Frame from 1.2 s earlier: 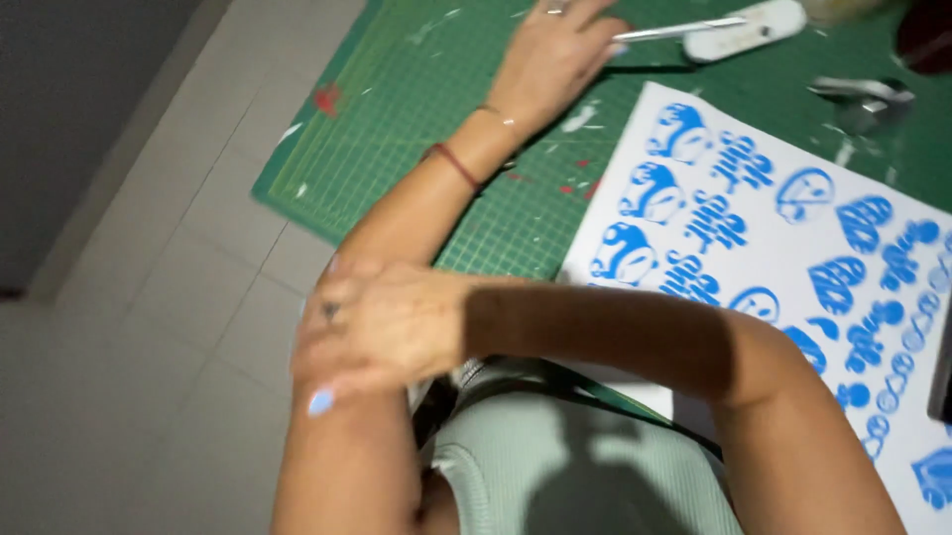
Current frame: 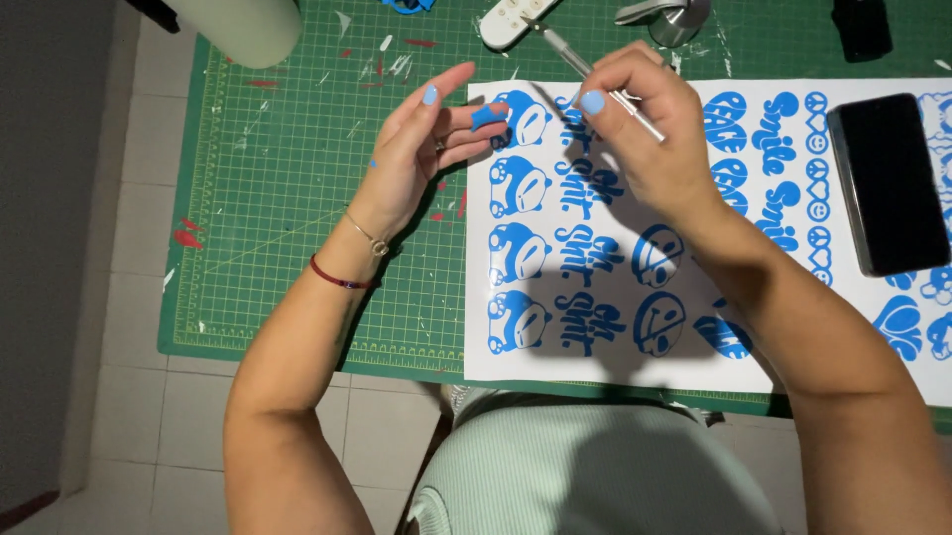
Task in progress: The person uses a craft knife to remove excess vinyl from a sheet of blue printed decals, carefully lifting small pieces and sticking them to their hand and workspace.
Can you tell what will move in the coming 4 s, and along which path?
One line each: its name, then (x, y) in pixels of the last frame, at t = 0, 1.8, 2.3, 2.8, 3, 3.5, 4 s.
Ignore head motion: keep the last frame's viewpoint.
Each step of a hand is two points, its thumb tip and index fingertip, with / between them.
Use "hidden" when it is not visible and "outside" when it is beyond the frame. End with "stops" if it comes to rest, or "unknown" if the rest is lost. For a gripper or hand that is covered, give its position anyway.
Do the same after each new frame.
silver craft knife: (598, 83) hidden hidden hidden (462, 41) (366, 79) (454, 158)
small blue vinyl scrap: (486, 117) (392, 60) (391, 62) (387, 60) (389, 57) (383, 45) (417, 67)
left hand: (435, 94)/(472, 68) (382, 78)/(395, 39) (372, 66)/(381, 32) (353, 56)/(372, 24) (371, 63)/(372, 23) (306, 44)/(359, 19) (348, 58)/(397, 41)

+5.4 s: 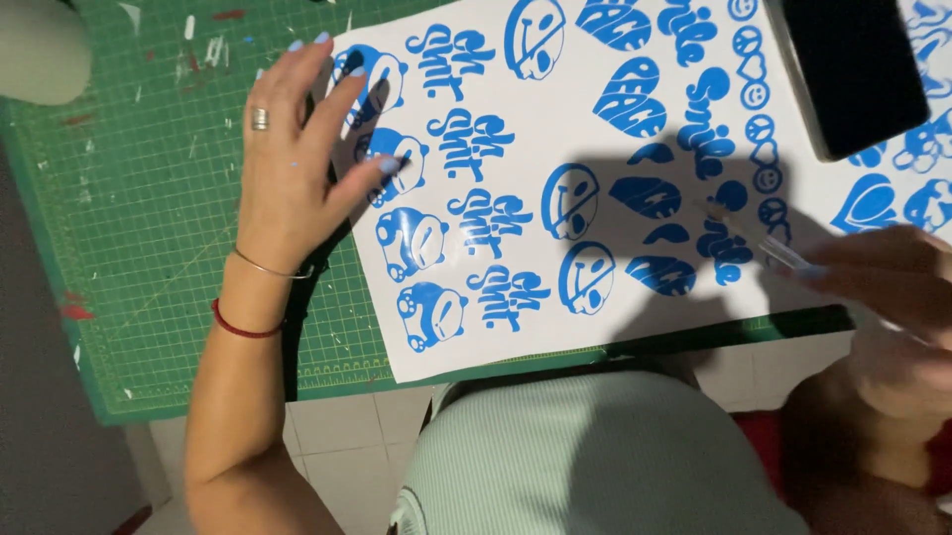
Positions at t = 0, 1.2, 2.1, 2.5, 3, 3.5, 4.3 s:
silver craft knife: (766, 242) (551, 15) (530, 11) (537, 86) (574, 70) (576, 61) (577, 52)
white sheet of blue decals: (669, 156) (669, 143) (657, 136) stops
left hand: (390, 155)/(357, 77) (414, 128)/(394, 45) (415, 46)/(412, 28) (436, 52)/(431, 22) (448, 26)/(440, 17) (448, 21)/(441, 19) (457, 59)/(443, 16)
right hand: (873, 350)/(821, 271) (534, 39)/outside (498, 72)/(502, 2) (509, 95)/(508, 63) (520, 62)/(509, 52) (520, 55)/(519, 62) (525, 47)/(520, 52)

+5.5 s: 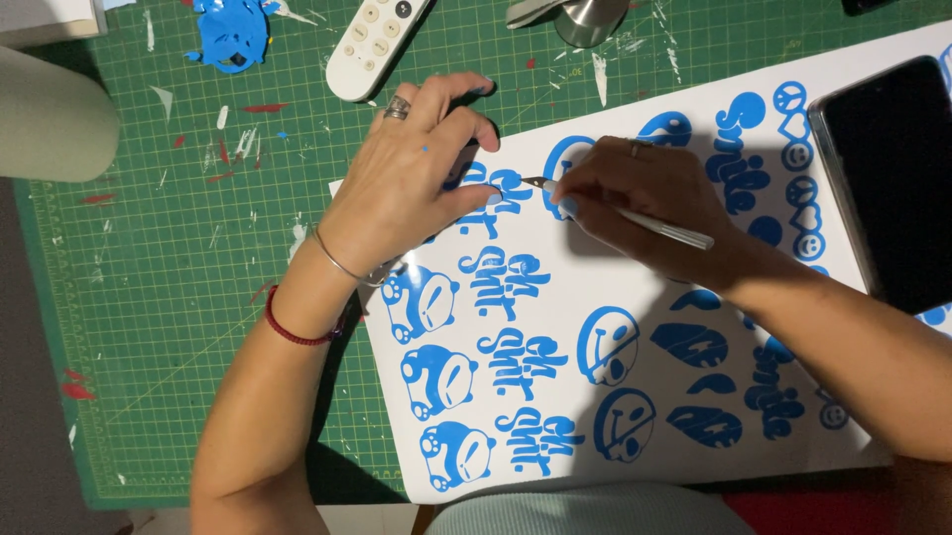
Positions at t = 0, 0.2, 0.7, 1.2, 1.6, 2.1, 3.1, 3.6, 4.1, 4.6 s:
silver craft knife: (620, 213) (621, 211) (625, 195) (625, 193) (626, 191) (625, 190) (625, 187) (625, 189) (622, 191) (632, 176)
left hand: (492, 194)/(483, 145) (491, 201)/(487, 134) (489, 189)/(488, 135) (489, 187)/(488, 135) (501, 180)/(490, 125) (499, 177)/(490, 117) (492, 173)/(489, 114) (489, 173)/(489, 117) (502, 179)/(494, 116) (487, 141)/(484, 143)
right hand: (566, 200)/(559, 200) (566, 200)/(558, 199) (570, 186)/(556, 186) (567, 184)/(554, 183) (568, 186)/(554, 185) (569, 184)/(553, 187) (567, 180)/(554, 186) (567, 182)/(550, 185) (566, 191)/(548, 188) (590, 179)/(567, 172)

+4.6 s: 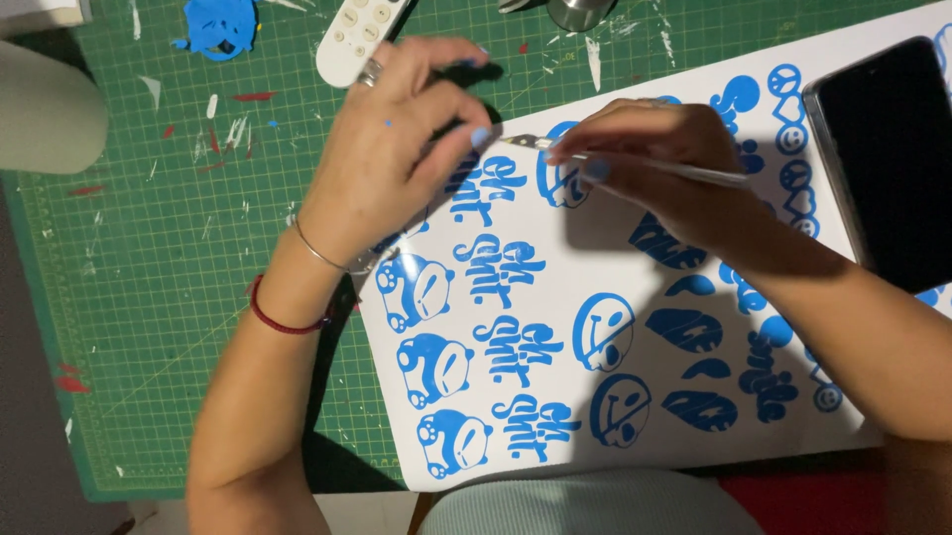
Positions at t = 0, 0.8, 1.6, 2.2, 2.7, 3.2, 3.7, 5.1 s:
silver craft knife: (625, 160) (632, 189) (645, 274) (641, 270) (640, 266) (646, 261) (637, 268) (640, 267)
left hand: (479, 127)/(477, 129) (496, 266)/(471, 225) (494, 257)/(484, 243) (510, 268)/(515, 251) (512, 275)/(517, 249) (509, 276)/(507, 247) (508, 278)/(510, 247) (515, 265)/(513, 256)
right hand: (583, 164)/(560, 158) (581, 211)/(545, 179) (598, 255)/(583, 259) (592, 255)/(578, 255) (588, 263)/(575, 254) (597, 249)/(584, 252) (588, 257)/(575, 252) (593, 253)/(577, 257)

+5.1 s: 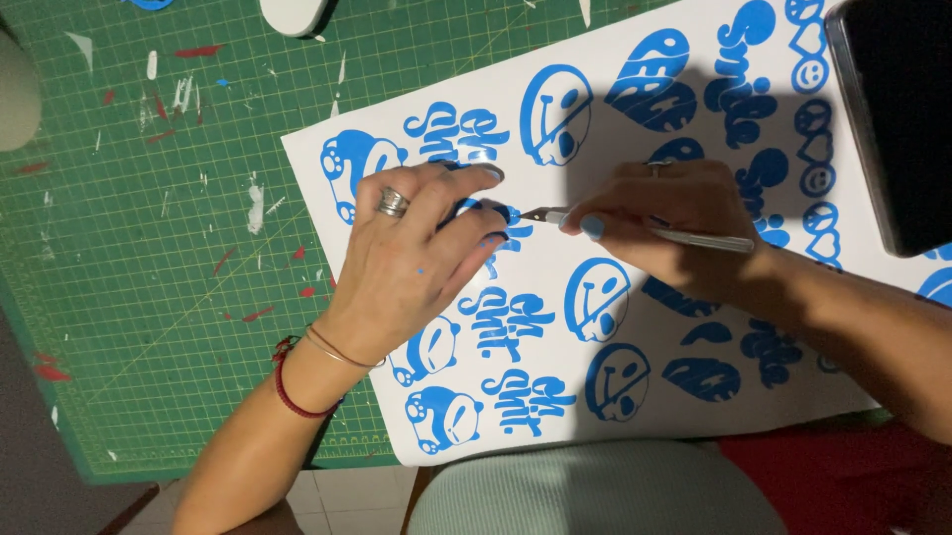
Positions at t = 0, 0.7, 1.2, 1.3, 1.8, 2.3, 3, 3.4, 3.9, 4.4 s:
left hand: (499, 233)/(496, 222) (495, 226)/(501, 204) (501, 224)/(497, 209) (501, 217)/(498, 207) (501, 204)/(497, 204) (488, 205)/(497, 203) (493, 216)/(503, 214) (502, 214)/(504, 213) (496, 206)/(498, 213) (400, 199)/(412, 198)

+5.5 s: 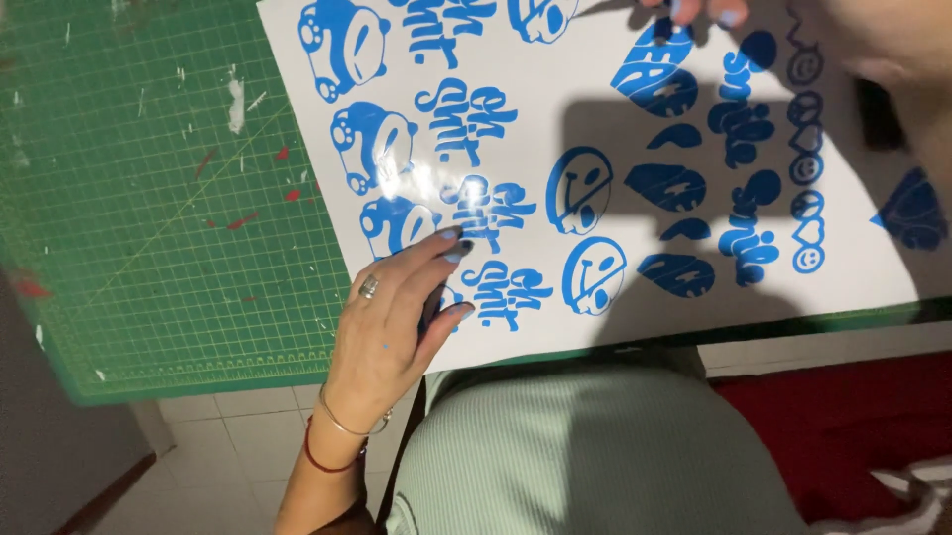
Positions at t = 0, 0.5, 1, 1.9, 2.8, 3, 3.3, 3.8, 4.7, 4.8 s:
silver craft knife: hidden (628, 251) (642, 221) (646, 228) (668, 225) (673, 226) (665, 223) (687, 259) (657, 315) (657, 318)
left hand: (469, 307)/(456, 263) (431, 289)/(438, 290) (468, 272)/(459, 224) (511, 254)/(514, 195) (487, 218)/(468, 237) (436, 255)/(426, 265) (416, 286)/(415, 289) (437, 293)/(432, 297) (516, 306)/(509, 293) (519, 304)/(516, 289)

